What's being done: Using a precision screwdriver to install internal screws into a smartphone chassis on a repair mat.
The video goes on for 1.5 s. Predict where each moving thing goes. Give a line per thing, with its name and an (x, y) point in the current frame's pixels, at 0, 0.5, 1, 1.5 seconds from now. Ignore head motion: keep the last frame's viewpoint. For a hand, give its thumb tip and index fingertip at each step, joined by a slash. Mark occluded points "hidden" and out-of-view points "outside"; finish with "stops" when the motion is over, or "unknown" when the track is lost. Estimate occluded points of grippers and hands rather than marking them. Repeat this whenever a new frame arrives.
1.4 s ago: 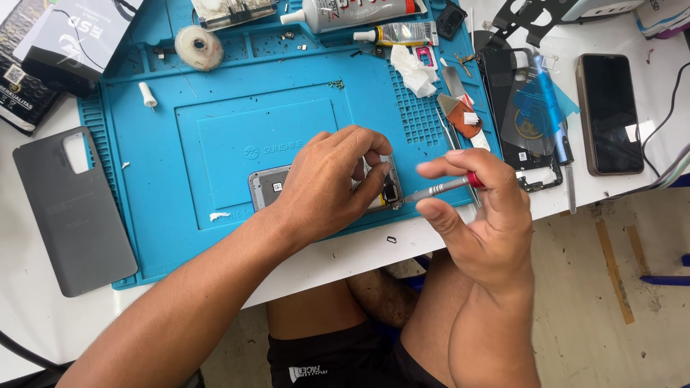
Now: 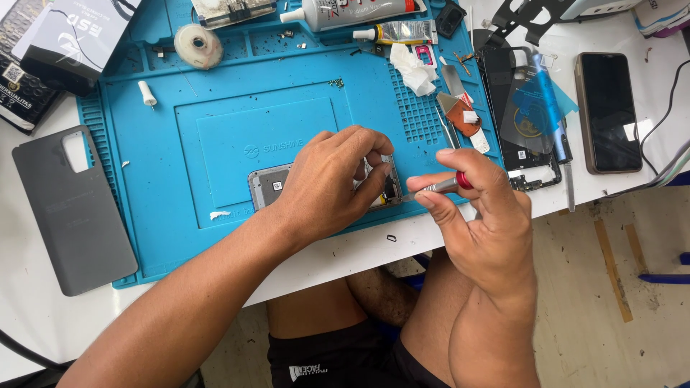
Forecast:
right hand: (421, 193)/(443, 157) (418, 195)/(443, 158) (430, 194)/(449, 149) (427, 187)/(466, 142)

